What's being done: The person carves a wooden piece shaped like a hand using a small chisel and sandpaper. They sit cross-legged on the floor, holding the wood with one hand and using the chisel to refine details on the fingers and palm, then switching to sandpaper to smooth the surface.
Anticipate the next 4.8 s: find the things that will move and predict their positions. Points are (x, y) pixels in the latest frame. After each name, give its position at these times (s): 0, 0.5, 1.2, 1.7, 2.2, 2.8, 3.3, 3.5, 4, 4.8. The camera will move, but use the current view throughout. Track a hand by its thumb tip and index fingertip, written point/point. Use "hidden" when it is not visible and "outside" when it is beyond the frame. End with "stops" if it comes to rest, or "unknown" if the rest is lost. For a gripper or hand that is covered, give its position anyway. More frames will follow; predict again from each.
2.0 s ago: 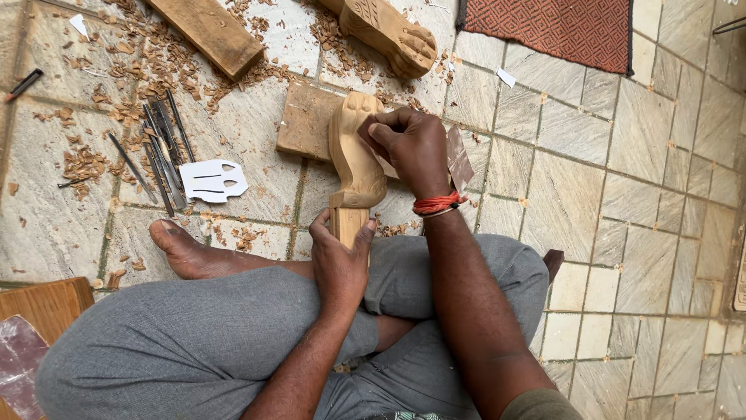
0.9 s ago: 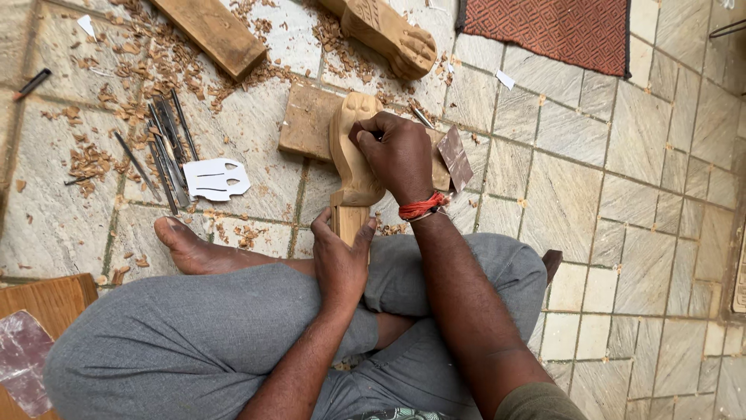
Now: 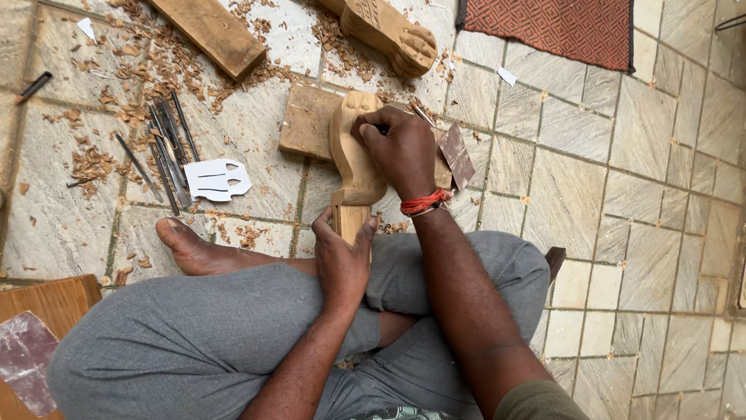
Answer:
carved wooden paw leg: (354, 167) (345, 176) (341, 175) (341, 180) (342, 178) (341, 180) (342, 179) (341, 176) (341, 180) (307, 180)
folded brown sandpaper piece: (357, 128) (380, 121) (346, 129) (345, 139) (349, 125) (346, 134) (344, 121) (340, 127) (349, 116) (328, 119)
left hand: (373, 221)/(329, 212) (368, 226)/(350, 220) (369, 222)/(344, 217) (370, 221)/(347, 214) (367, 224)/(346, 218) (368, 223)/(347, 215) (370, 223)/(347, 214) (368, 224)/(347, 216) (367, 226)/(337, 213) (300, 222)/(279, 193)
right hand: (362, 131)/(362, 127) (386, 114)/(385, 110) (350, 131)/(352, 126) (349, 133)/(351, 129) (351, 125)/(352, 121) (351, 130)/(350, 122) (348, 118)/(347, 111) (344, 124)/(344, 116) (353, 114)/(354, 108) (326, 113)/(334, 112)

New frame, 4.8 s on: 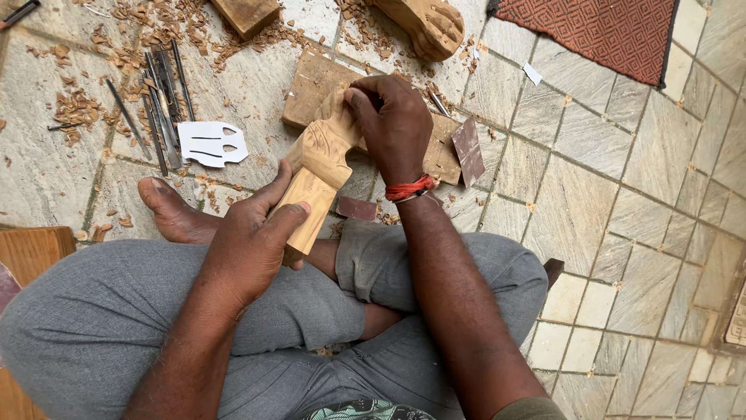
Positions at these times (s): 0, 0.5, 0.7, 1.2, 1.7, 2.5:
folded brown sandpaper piece: (351, 98) (355, 103) (354, 107) (352, 117) (352, 113) (351, 107)
right hand: (351, 91)/(359, 91) (353, 100)/(362, 96) (360, 93)/(369, 92) (352, 106)/(359, 104) (355, 94)/(365, 92) (350, 99)/(359, 100)

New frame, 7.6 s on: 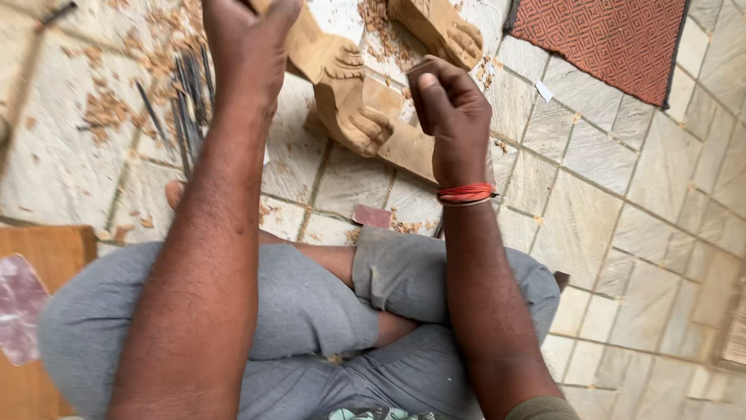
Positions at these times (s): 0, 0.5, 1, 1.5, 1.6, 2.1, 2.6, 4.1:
carved wooden paw leg: (321, 61) (342, 144) (353, 162) (353, 158) (350, 159) (354, 156) (350, 153) (348, 159)
folded brown sandpaper piece: (422, 93) (432, 154) (378, 173) (373, 176) (373, 156) (371, 173) (372, 157) (366, 168)
left hand: outside (310, 186)/(285, 196) (360, 221)/(314, 186) (358, 220)/(314, 189) (358, 222)/(313, 194) (357, 221)/(308, 187) (356, 221)/(310, 193) (357, 224)/(305, 186)
right hand: (427, 79)/(423, 64) (441, 145)/(436, 139) (386, 179)/(381, 168) (376, 173)/(387, 166) (378, 162)/(388, 155) (381, 177)/(382, 170) (380, 160)/(379, 157) (365, 167)/(368, 167)

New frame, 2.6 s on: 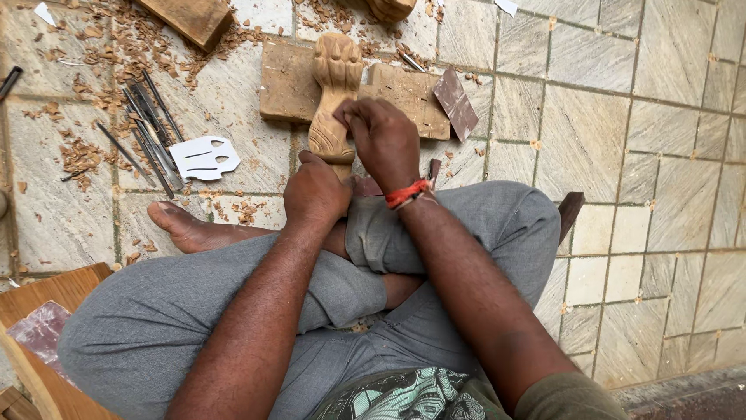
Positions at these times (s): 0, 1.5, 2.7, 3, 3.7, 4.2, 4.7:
right hand: (352, 114)/(350, 111) (337, 125)/(342, 124) (349, 119)/(349, 118) (353, 113)/(352, 116) (354, 126)/(358, 125) (353, 119)/(354, 120) (345, 125)/(353, 118)

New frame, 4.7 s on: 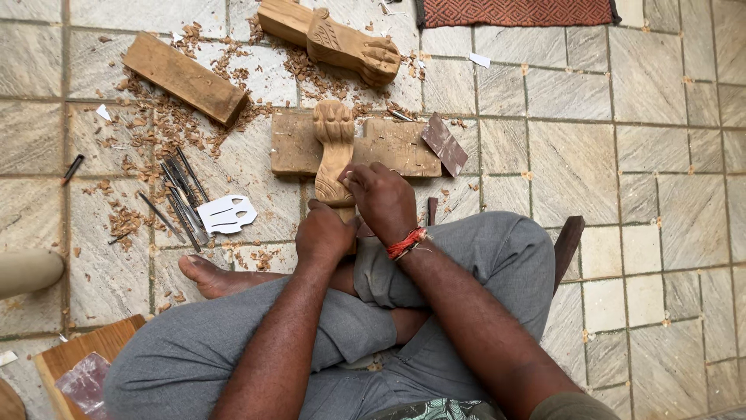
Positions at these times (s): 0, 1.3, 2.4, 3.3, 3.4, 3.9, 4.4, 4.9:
folded brown sandpaper piece: (345, 176) (339, 174) (365, 128) (328, 146) (330, 147) (334, 168) (338, 159) (340, 144)
left hand: (361, 218)/(311, 208) (361, 222)/(308, 209) (362, 198)/(306, 182) (312, 166)/(318, 145) (313, 166)/(317, 148) (319, 171)/(321, 171) (317, 167)/(327, 154) (320, 160)/(321, 146)
right hand: (344, 177)/(351, 171) (339, 174)/(347, 168) (368, 147)/(368, 119) (352, 165)/(334, 143) (350, 164)/(335, 149) (348, 177)/(338, 169) (349, 164)/(342, 158) (357, 154)/(344, 142)

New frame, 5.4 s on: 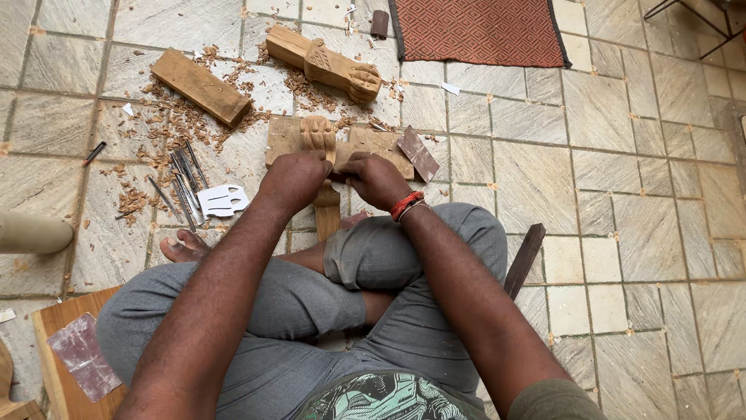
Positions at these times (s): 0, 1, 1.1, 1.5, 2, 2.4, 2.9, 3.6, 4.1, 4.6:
folded brown sandpaper piece: (335, 175) (330, 178) (328, 182) (329, 167) (331, 191) (324, 173) (331, 193) (330, 169) (331, 175) (335, 177)
left hand: (314, 177)/(319, 173) (316, 184)/(322, 178) (314, 188)/(322, 181) (306, 172)/(318, 164) (315, 202)/(320, 196) (307, 180)/(311, 176) (321, 199)/(326, 192) (328, 168)/(328, 161) (337, 172)/(335, 163) (335, 176)/(337, 164)
right hand: (346, 180)/(338, 173) (353, 182)/(336, 179) (353, 188)/(340, 185) (341, 171)/(337, 166) (351, 199)/(338, 195) (338, 176)/(332, 172) (353, 200)/(339, 196) (335, 173)/(351, 170) (337, 177)/(354, 174) (340, 175)/(357, 174)

